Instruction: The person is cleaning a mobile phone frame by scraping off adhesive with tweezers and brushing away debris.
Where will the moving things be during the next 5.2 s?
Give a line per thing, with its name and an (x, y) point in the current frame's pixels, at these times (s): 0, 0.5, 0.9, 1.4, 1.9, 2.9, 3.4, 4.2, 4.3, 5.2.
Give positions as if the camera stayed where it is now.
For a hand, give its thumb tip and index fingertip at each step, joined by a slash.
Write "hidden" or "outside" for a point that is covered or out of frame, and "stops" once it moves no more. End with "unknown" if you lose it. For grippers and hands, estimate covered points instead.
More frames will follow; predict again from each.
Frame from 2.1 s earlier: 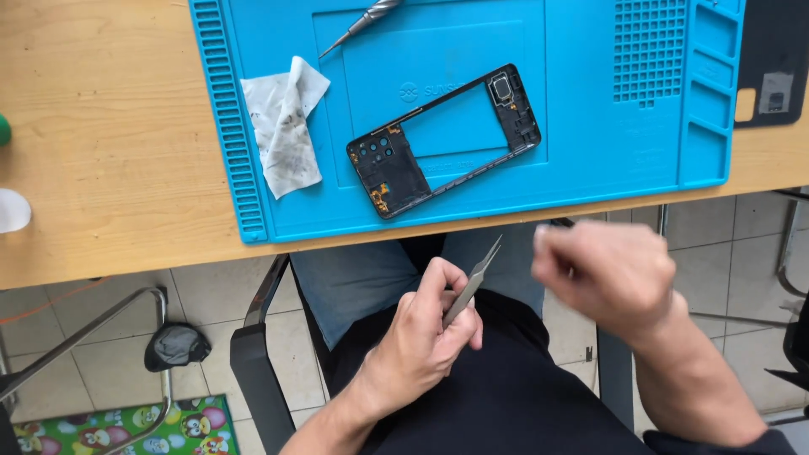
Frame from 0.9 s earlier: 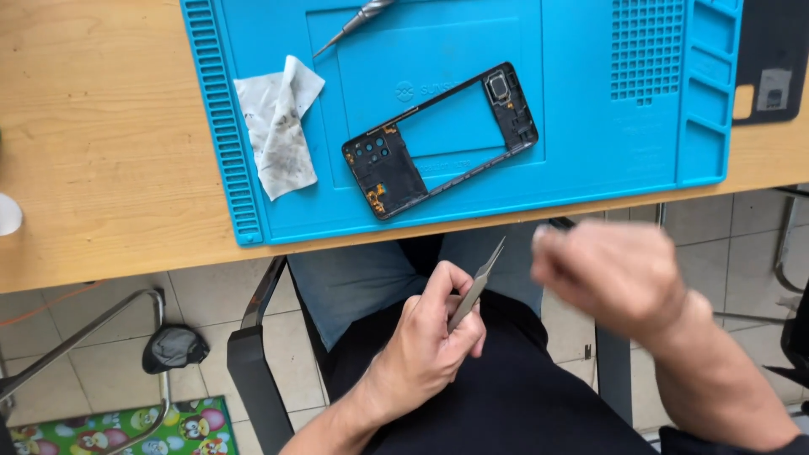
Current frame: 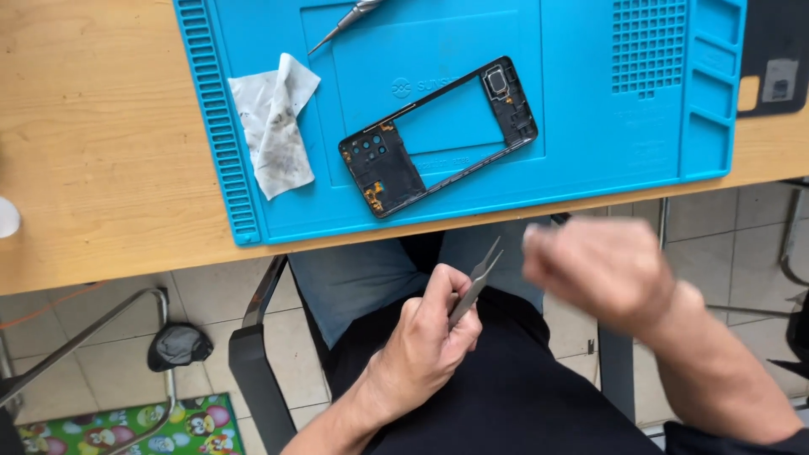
metal tweezers: (464, 301) (463, 298) (467, 301) (486, 294) (478, 308) (494, 310) (487, 308) (482, 287) (480, 288) (473, 292)
small scalpel blade: hidden hidden hidden (592, 222) hidden hidden hidden hidden (547, 234) hidden
left hand: (469, 307)/(466, 307) (467, 311)/(466, 306) (466, 319)/(469, 309) (467, 317)/(488, 275) (481, 322)/(479, 304) (478, 314)/(502, 293) (476, 310)/(496, 290) (469, 286)/(486, 289) (475, 283)/(483, 289) (471, 300)/(482, 275)
right hand: (525, 246)/(547, 262) (519, 253)/(543, 273) (545, 192)/(563, 223) (606, 229)/(601, 229) (563, 277)/(567, 286) (541, 299)/(556, 292) (531, 282)/(545, 286) (527, 271)/(531, 269) (556, 237)/(558, 249) (532, 240)/(561, 268)

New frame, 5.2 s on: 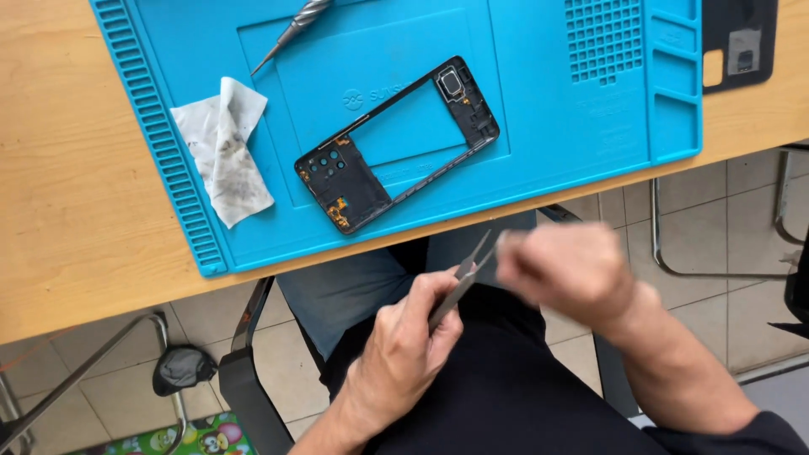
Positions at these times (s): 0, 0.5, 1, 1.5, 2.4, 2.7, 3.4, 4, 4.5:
metal tweezers: (450, 300) (450, 304) (452, 302) (237, 195) (266, 160) (266, 160) (266, 160) (366, 217) (361, 278)
small scalpel blade: hidden hidden hidden (530, 252) (460, 217) (488, 154) (536, 46) (529, 57) (529, 57)
stained white cloth: (224, 152) (224, 152) (224, 152) (224, 152) (193, 131) (341, 264) outside outside (260, 196)
left hand: (447, 309)/(455, 283) (453, 313)/(457, 293) (448, 308)/(455, 287) (248, 198)/(230, 182) (180, 121)/(173, 123) (350, 284)/(337, 237) (191, 179)/(127, 125) (341, 266)/(329, 239) (229, 199)/(232, 184)
right hand: (501, 244)/(533, 269) (513, 230)/(526, 241) (522, 218)/(539, 230) (546, 234)/(544, 232) (456, 226)/(454, 218) (381, 244)/(390, 240) (543, 58)/(540, 37) (372, 223)/(354, 194) (333, 291)/(332, 259)

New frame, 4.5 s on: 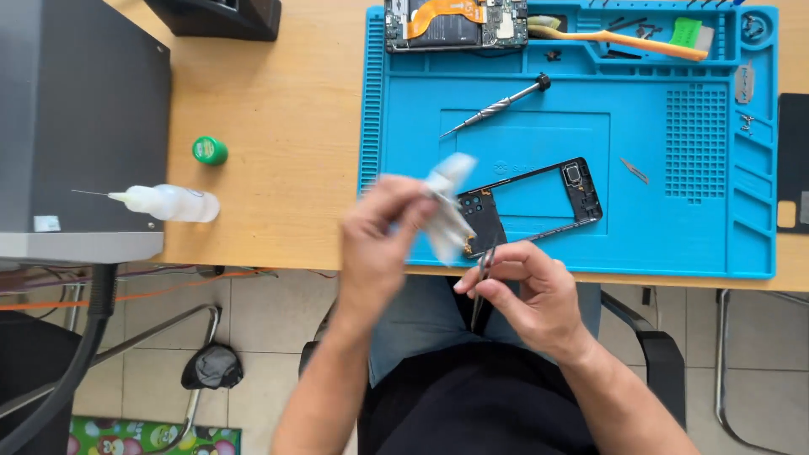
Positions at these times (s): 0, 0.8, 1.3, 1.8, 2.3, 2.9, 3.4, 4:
black phone frame: (527, 207) (527, 207) (527, 207) (527, 207) (527, 207) (520, 146) (524, 166) (522, 166)
metal tweezers: (480, 288) (533, 295) (525, 314) (539, 373) (626, 319) (622, 221) (618, 137) (606, 145)
stained white cloth: (445, 206) (536, 310) (463, 318) (535, 346) (277, 137) stops
left hand: (434, 200)/(437, 192) (533, 321)/(548, 308) (458, 331)/(457, 306) (541, 352)/(532, 347) (314, 181)/(271, 141) (491, 157)/(486, 109) (506, 125)/(499, 127) (493, 135)/(496, 136)
right hand: (469, 285)/(475, 263) (547, 309)/(532, 302) (533, 315)/(522, 315) (543, 360)/(535, 364) (639, 322)/(612, 290) (736, 161)/(771, 90) (567, 116)/(547, 103) (554, 124)/(546, 116)

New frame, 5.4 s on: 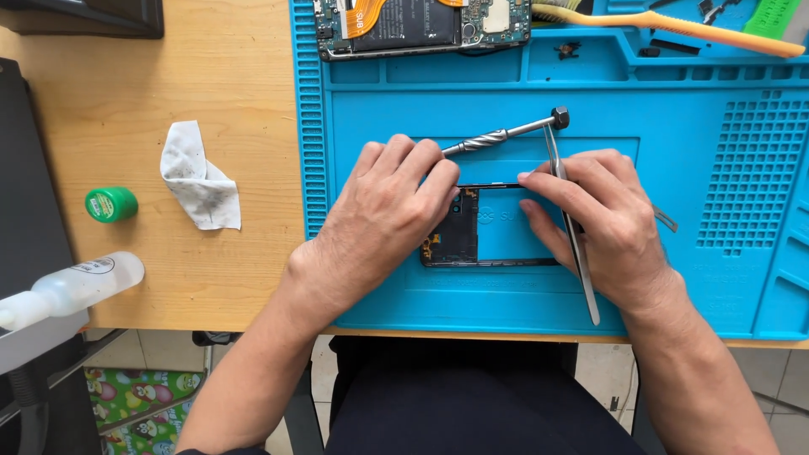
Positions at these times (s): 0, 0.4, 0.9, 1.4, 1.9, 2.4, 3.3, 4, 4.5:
black phone frame: (508, 226) (506, 226) (509, 224) (509, 224) (509, 224) (498, 225) (482, 346) (466, 345) (464, 326)
metal tweezers: (571, 227) (569, 227) (671, 275) (526, 267) (638, 152) (661, 118) stops
orange toothbrush: (667, 24) (667, 24) (667, 24) (667, 24) (667, 24) (638, 26) (553, 242) (588, 233) (538, 247)
left hand: (452, 171)/(437, 182) (447, 163)/(436, 184) (434, 291)/(405, 175) (435, 271)/(417, 182) (431, 273)/(419, 187) (469, 245)/(487, 228) (450, 317)/(466, 303) (446, 318)/(460, 303) (445, 313)/(459, 296)
right hand: (524, 201)/(526, 178) (521, 198)/(524, 177) (626, 234)/(628, 174) (452, 249)/(440, 231) (636, 131)/(662, 110) (649, 64)/(660, 22) (583, 253)/(516, 243) (621, 239)/(555, 229) (568, 247)/(504, 242)

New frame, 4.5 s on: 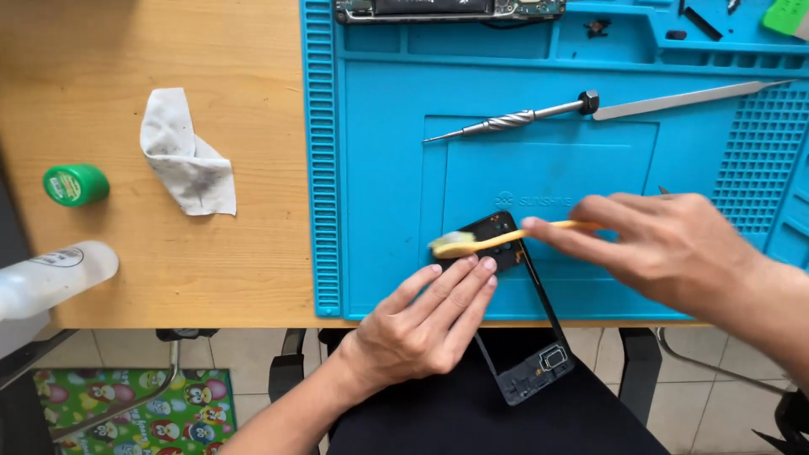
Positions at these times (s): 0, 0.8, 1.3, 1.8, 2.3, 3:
black phone frame: (503, 307) (535, 294) (555, 293) (542, 292) (544, 283) (546, 270)
orange toothbrush: (556, 227) (617, 240) (628, 290) outside (755, 309) outside
left hand: (483, 294)/(494, 277) (524, 294)/(524, 285) (535, 298)/(535, 284) (490, 305)/(500, 278) unknown
right hand: (591, 226)/(531, 221) (667, 253)/(599, 226) (667, 316)/(620, 271) (786, 376)/(767, 353) (728, 351)/(700, 337) (693, 288)/(767, 293)

